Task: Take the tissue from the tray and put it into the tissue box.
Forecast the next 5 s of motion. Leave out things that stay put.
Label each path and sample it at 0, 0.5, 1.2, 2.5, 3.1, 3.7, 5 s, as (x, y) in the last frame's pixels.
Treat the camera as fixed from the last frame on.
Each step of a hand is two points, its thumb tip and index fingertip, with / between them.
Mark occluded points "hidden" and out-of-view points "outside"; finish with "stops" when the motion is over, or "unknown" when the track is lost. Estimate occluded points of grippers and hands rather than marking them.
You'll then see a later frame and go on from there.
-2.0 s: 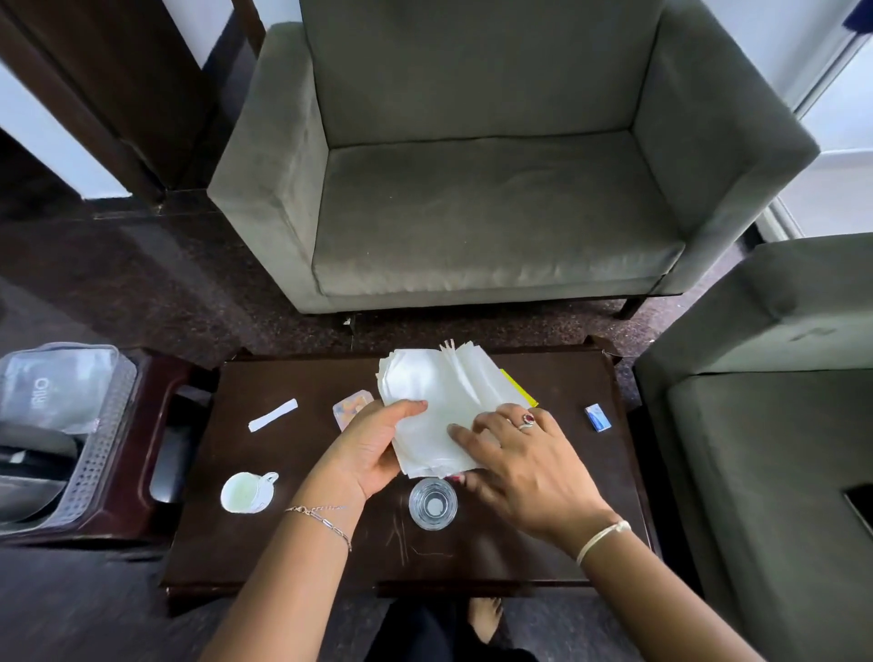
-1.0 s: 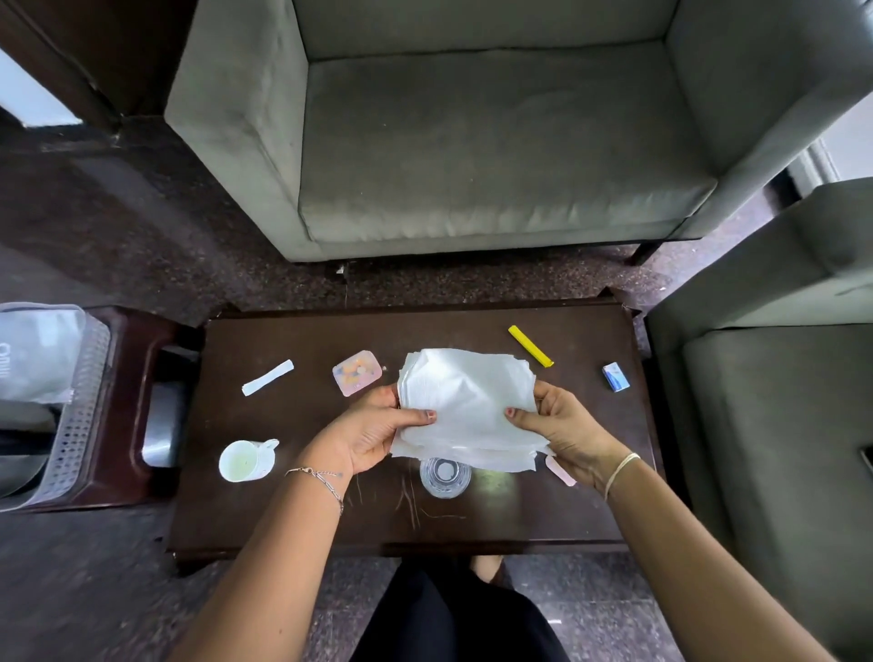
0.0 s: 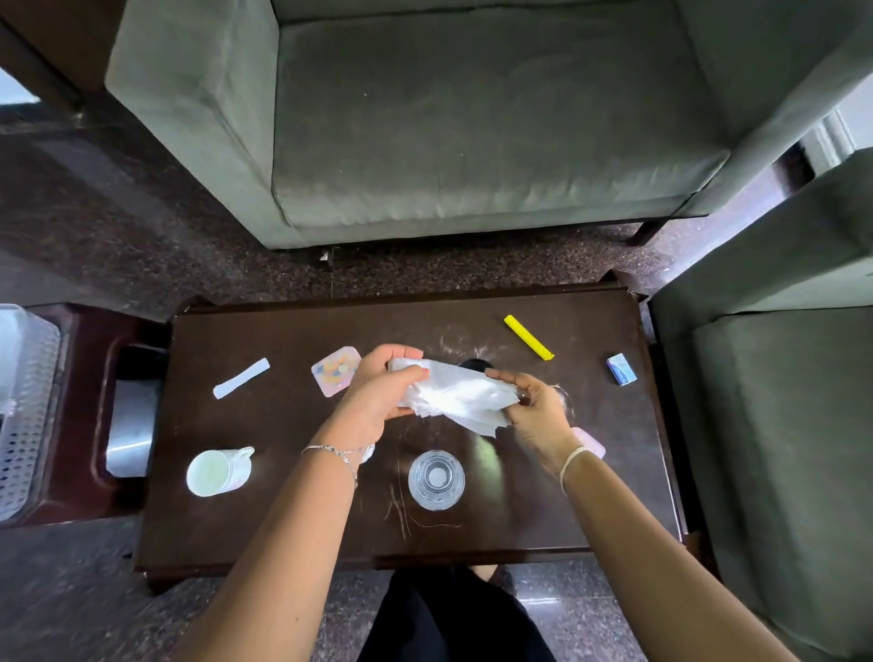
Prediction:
stack of white tissues: (458, 393) (472, 383) (484, 376) (479, 382) (479, 382) (490, 369) (598, 312)
black mesh tissue holder: (476, 366) (476, 366) (476, 366) (476, 366) (476, 366) (476, 383) (582, 333)
left hand: (427, 371)/(422, 355) (460, 366)/(458, 343) (475, 371)/(462, 350) (456, 376)/(454, 372) (438, 413)/(436, 384) (446, 398)/(462, 368) (557, 347)/(562, 324)
right hand: (507, 411)/(486, 378) (502, 417)/(486, 382) (481, 390)/(493, 361) (497, 393)/(502, 366) (472, 428)/(501, 368) (469, 402)/(501, 353) (576, 347)/(599, 303)

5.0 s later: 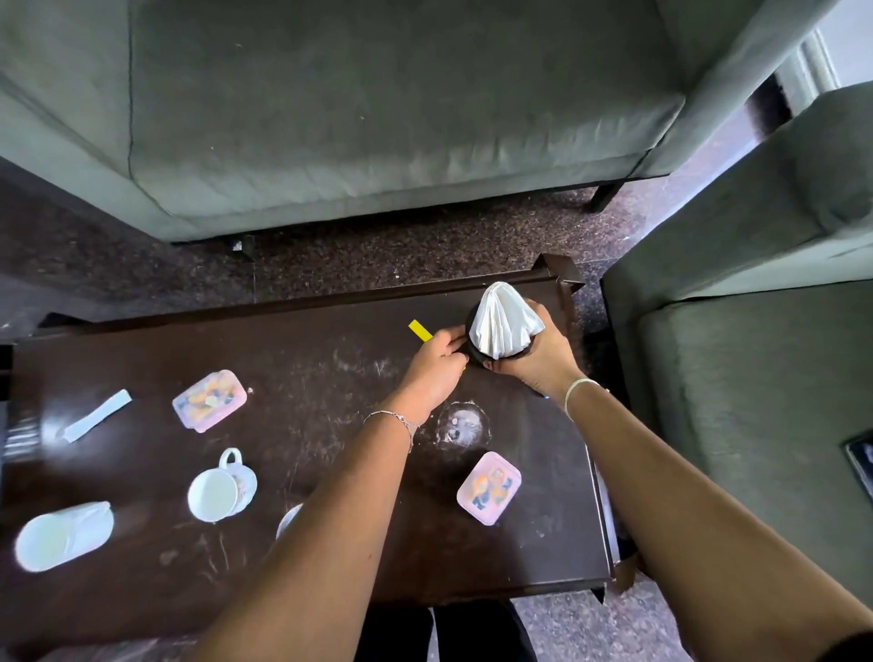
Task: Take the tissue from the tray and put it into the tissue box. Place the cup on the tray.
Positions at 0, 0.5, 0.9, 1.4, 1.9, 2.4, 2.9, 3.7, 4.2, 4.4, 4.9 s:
clear drinking glass: (288, 521) (288, 521) (288, 521) (288, 521) (300, 521) (298, 462) (302, 456) (311, 451) stops
white cup with greenish interior: (61, 536) (61, 536) (61, 536) (61, 536) (61, 536) (61, 536) (61, 536) (61, 536) (58, 535) (79, 523) (88, 520)
left hand: (454, 367)/(466, 334) (447, 379)/(455, 344) (312, 473)/(320, 435) (282, 590)/(281, 515) (304, 553)/(288, 491) (299, 494)/(280, 443) (297, 490)/(272, 441) (109, 574)/(84, 551) (77, 539)/outside (97, 535)/(17, 530) (88, 537)/(41, 519)
right hand: (482, 362)/(513, 304) (495, 385)/(538, 324) (448, 483)/(473, 434) (325, 586)/(337, 501) (306, 549)/(316, 495) (296, 489)/(315, 437) (296, 491)/(320, 422) (183, 576)/(183, 484) (190, 532)/(242, 460) (192, 524)/(241, 466) (181, 514)/(208, 479)

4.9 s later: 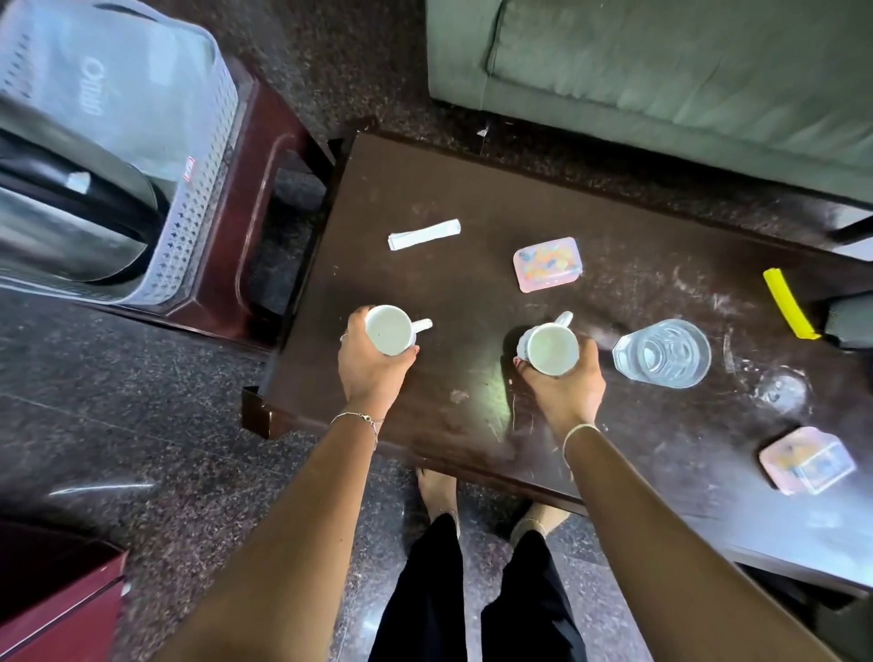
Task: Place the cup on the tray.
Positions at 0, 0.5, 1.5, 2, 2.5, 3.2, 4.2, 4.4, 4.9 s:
white cup with greenish interior: (390, 330) (328, 280) outside outside outside (73, 109) (48, 109) stops
white patterned cup: (551, 349) (480, 276) outside outside (103, 78) (129, 116) (130, 125) stops
left hand: (417, 345)/(374, 310) (375, 306)/(293, 261) outside outside outside (67, 134)/(60, 86) (32, 128)/(35, 78) outside outside
right hand: (516, 360)/(560, 338) (435, 313)/(485, 248) outside outside (94, 118)/(93, 47) (119, 146)/(115, 88) (138, 157)/(118, 72) (144, 112)/(112, 28) (255, 97)/(266, 22)

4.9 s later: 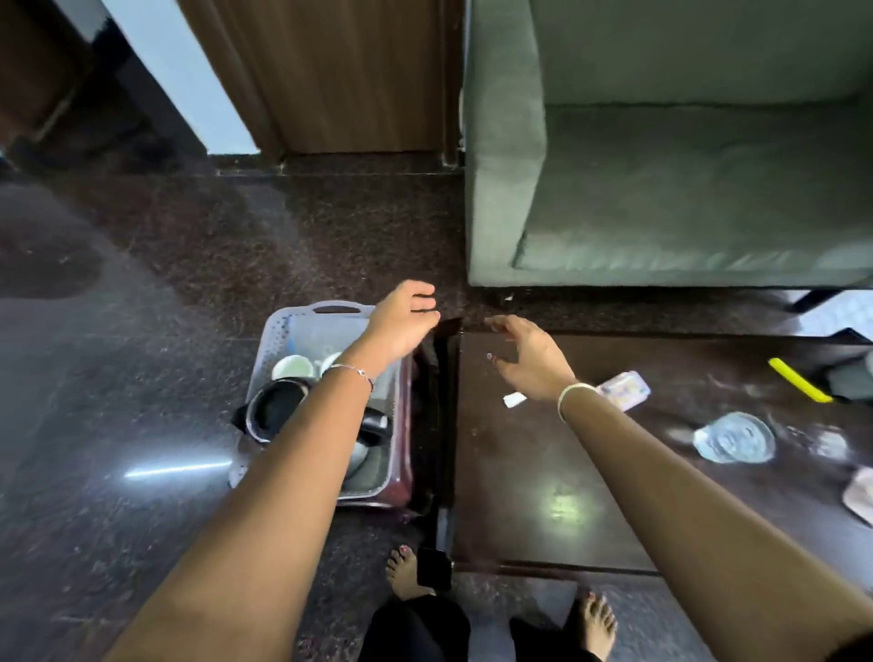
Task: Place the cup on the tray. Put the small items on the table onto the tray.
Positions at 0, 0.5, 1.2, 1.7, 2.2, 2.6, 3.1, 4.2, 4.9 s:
small pink box: (623, 390) (623, 390) (623, 390) (611, 398) (591, 384) (582, 384) (588, 386) (527, 364) (371, 355)
white sachet stick: (514, 399) (514, 399) (514, 399) (514, 399) (514, 399) (514, 399) (535, 390) (433, 369) (232, 332)
left hand: (435, 316)/(432, 293) (631, 425)/(624, 408) (574, 408)/(566, 397) (564, 407)/(547, 396) (586, 385)/(592, 390) (548, 371)/(558, 377) (521, 403)/(512, 396) (424, 386)/(431, 384) (235, 354)/(240, 348)
right hand: (492, 359)/(487, 323) (716, 452)/(703, 421) (650, 420)/(632, 367) (619, 414)/(608, 380) (604, 396)/(588, 377) (594, 381)/(591, 376) (601, 385)/(601, 379) (547, 361)/(549, 354) (380, 365)/(394, 364)

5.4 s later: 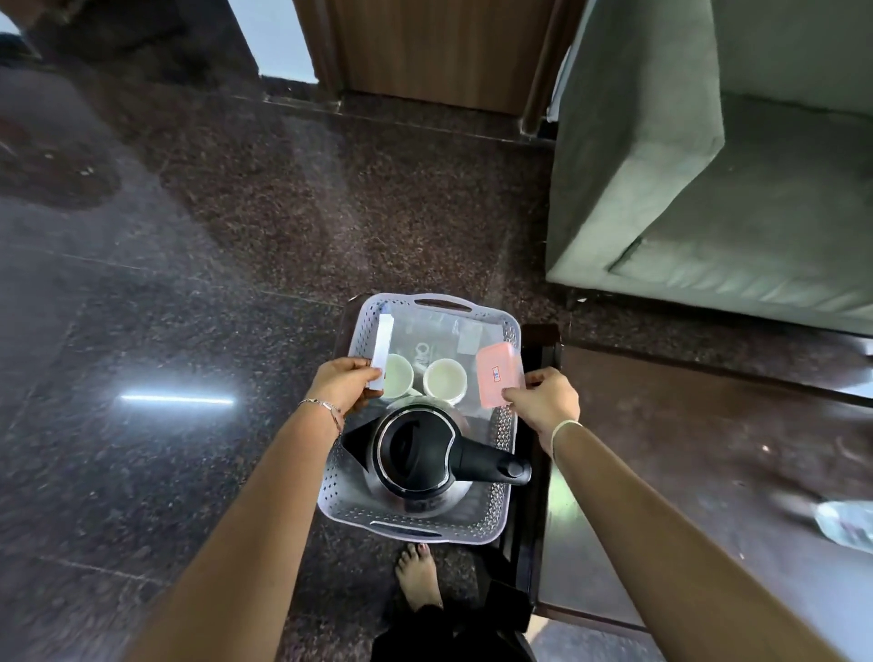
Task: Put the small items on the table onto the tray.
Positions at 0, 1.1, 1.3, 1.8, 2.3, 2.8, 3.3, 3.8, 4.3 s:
small pink box: (498, 374) (480, 388) (480, 388) (478, 386) (476, 386) (484, 387) stops
white sachet stick: (381, 349) (387, 351) (381, 348) (368, 335) (369, 345) hidden hidden hidden hidden
left hand: (378, 373)/(379, 368) (384, 374)/(383, 367) (376, 371)/(374, 361) (358, 352)/(360, 349) (362, 351)/(359, 361) (491, 292)/(494, 305) outside outside outside
right hand: (505, 394)/(520, 381) (496, 406)/(511, 384) (496, 400)/(510, 370) (489, 371)/(495, 357) (487, 381)/(493, 370) (603, 402)/(605, 407) outside outside outside

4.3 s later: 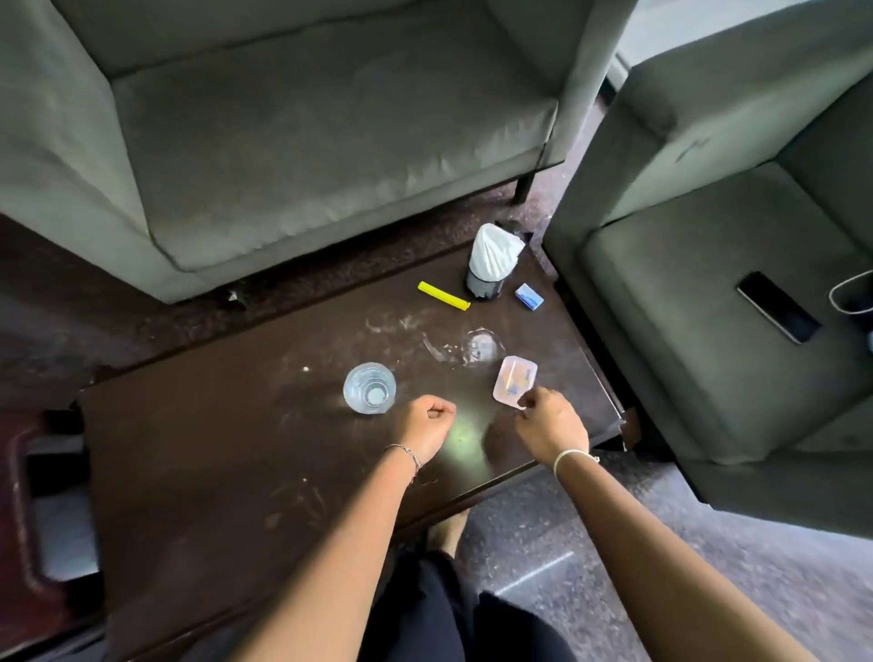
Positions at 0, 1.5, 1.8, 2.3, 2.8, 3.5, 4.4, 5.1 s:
small pink box: (514, 381) (468, 339) (448, 349) (445, 346) (346, 348) outside outside outside
small blue packet: (529, 296) (529, 296) (527, 296) (525, 303) (450, 299) outside outside outside
left hand: (448, 417)/(456, 413) (474, 338)/(464, 341) (447, 346)/(442, 347) (443, 341)/(440, 341) (339, 344)/(338, 348) outside outside outside
right hand: (517, 414)/(520, 407) (542, 317)/(528, 300) (528, 300)/(532, 290) (528, 308)/(535, 306) (454, 306)/(451, 294) outside outside outside

